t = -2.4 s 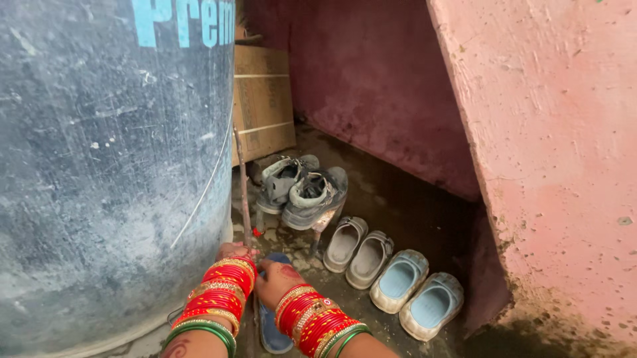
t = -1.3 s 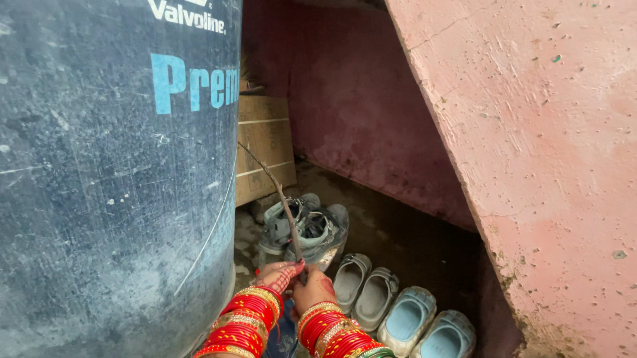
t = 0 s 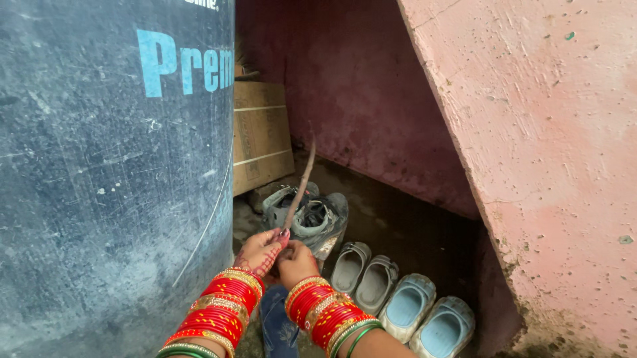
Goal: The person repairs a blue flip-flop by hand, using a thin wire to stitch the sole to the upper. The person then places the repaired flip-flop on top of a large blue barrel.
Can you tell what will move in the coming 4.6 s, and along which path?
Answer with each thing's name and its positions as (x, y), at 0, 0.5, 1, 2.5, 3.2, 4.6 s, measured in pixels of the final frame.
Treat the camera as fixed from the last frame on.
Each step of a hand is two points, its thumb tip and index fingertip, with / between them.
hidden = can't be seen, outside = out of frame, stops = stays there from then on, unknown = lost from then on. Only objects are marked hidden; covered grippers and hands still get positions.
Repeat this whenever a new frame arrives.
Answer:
thin wooden stick: (301, 191) (278, 197) (255, 190) (246, 224) (245, 230) (245, 230)
left hand: (288, 232)/(293, 233) (262, 237)/(264, 225) (249, 233)/(239, 216) (246, 232)/(249, 240) (275, 264)/(274, 267) (278, 304)/(272, 297)
right hand: (276, 254)/(279, 244) (267, 226)/(265, 227) (247, 211)/(253, 207) (244, 246)/(243, 234) (276, 282)/(273, 271) (290, 304)/(293, 289)

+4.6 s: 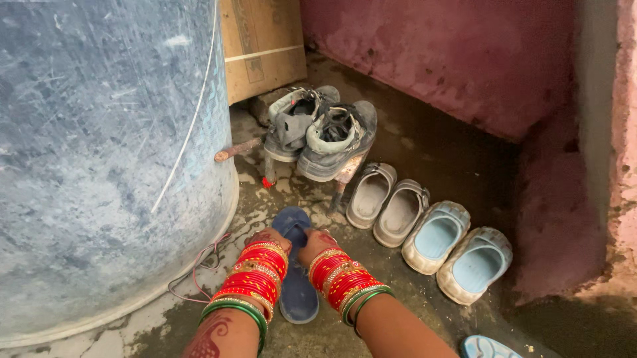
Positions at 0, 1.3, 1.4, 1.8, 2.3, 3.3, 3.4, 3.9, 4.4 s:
dark blue flip-flop: (296, 266) (275, 225) (274, 227) (277, 227) (267, 218) (265, 214) (264, 213) (252, 230) (252, 230)
left hand: (285, 248)/(277, 239) (272, 258)/(271, 249) (273, 258)/(275, 248) (278, 261)/(274, 248) (268, 259)/(275, 235) (274, 257)/(275, 229) (276, 254)/(277, 227) (300, 236)/(302, 207) (325, 228)/(325, 201)
right hand: (301, 252)/(305, 233) (288, 227)/(306, 215) (288, 231)/(303, 217) (281, 239)/(296, 225) (273, 236)/(284, 223) (279, 237)/(285, 227) (281, 235)/(288, 226) (300, 234)/(309, 226) (328, 238)/(327, 227)

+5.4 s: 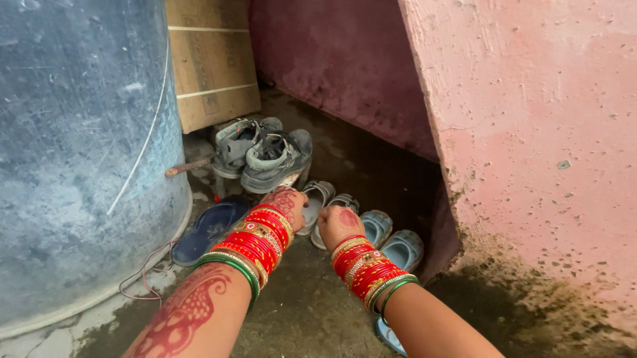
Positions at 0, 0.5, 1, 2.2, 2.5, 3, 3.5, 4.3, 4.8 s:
left hand: (299, 220)/(304, 203) (355, 237)/(351, 229) (390, 262)/(387, 253) (486, 320)/(481, 281) (488, 331)/(489, 294) (499, 339)/(496, 312) (497, 346)/(494, 326) (497, 352)/(492, 337) (489, 350)/(484, 342)
right hand: (322, 218)/(322, 222) (362, 235)/(356, 234) (423, 260)/(420, 263) (527, 334)/(518, 316) (537, 347)/(528, 330) outside/(516, 349) outside/(511, 356) outside outside

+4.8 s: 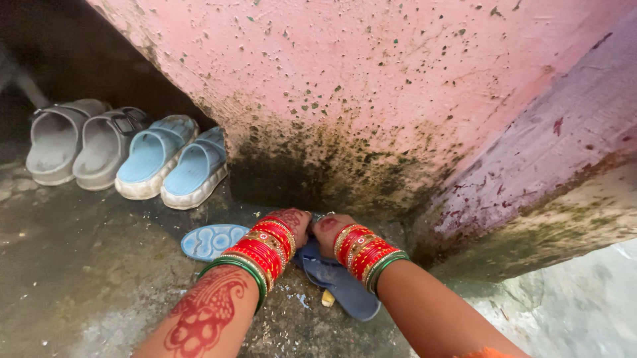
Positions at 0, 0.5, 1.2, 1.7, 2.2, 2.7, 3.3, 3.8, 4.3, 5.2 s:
dark blue flip-flop: (333, 271) (328, 248) (325, 218) (316, 222) (290, 224) (231, 212) (162, 197) (84, 225) (36, 217) (30, 220)
left hand: (300, 237)/(300, 229) (305, 224)/(306, 213) (317, 205)/(321, 180) (316, 188)/(322, 153) (294, 177)/(287, 147) (237, 164)/(226, 145) (134, 169)/(139, 146) (76, 168)/(79, 166) outside/(8, 198) (2, 150)/(17, 175)
right hand: (325, 245)/(325, 238) (325, 223)/(324, 209) (343, 213)/(339, 191) (336, 198)/(331, 171) (305, 191)/(309, 178) (252, 170)/(257, 151) (185, 145)/(194, 125) (63, 167)/(61, 141) (29, 168)/(40, 144) outside

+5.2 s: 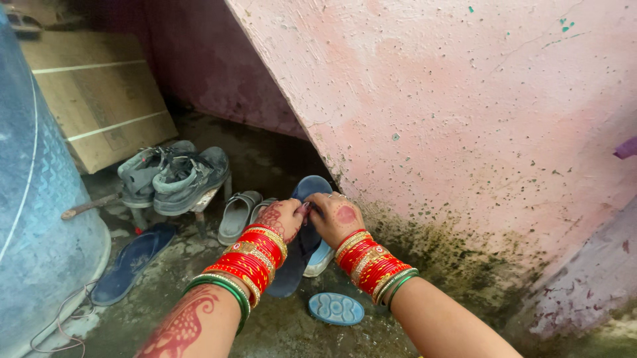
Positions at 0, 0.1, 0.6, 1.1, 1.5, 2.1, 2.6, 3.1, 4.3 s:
dark blue flip-flop: (301, 239) (302, 239) (321, 225) (332, 233) (338, 235) (351, 227) (351, 223) (350, 218) (333, 205)
left hand: (308, 208)/(301, 218) (308, 207)/(301, 216) (313, 209)/(306, 220) (336, 205)/(327, 219) (344, 205)/(340, 211) (348, 206)/(351, 203) (346, 201)/(347, 202) (339, 203)/(339, 203) (331, 179)/(327, 187)
right hand: (311, 212)/(309, 202) (314, 211)/(313, 201) (340, 200)/(342, 191) (348, 204)/(349, 194) (353, 208)/(353, 198) (365, 202)/(366, 194) (368, 199)/(370, 191) (366, 194)/(370, 183) (334, 205)/(341, 208)

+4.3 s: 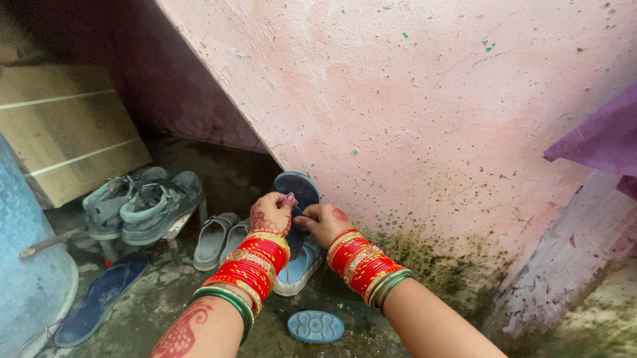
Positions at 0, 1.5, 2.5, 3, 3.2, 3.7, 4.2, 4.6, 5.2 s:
dark blue flip-flop: (297, 221) (294, 222) (251, 230) (229, 226) (218, 230) (173, 252) (161, 261) (166, 264) (164, 269)
left hand: (293, 196)/(290, 203) (288, 192)/(289, 201) (253, 199)/(248, 204) (225, 205)/(225, 205) (212, 212)/(208, 210) (163, 241)/(159, 229) (152, 247)/(151, 236) (156, 253)/(156, 244) (151, 259)/(153, 252)
right hand: (296, 220)/(305, 224) (301, 217)/(305, 221) (253, 213)/(252, 215) (235, 201)/(234, 205) (223, 205)/(222, 209) (181, 227)/(185, 227) (168, 240)/(178, 237) (174, 247)/(183, 243) (174, 257)/(174, 242)

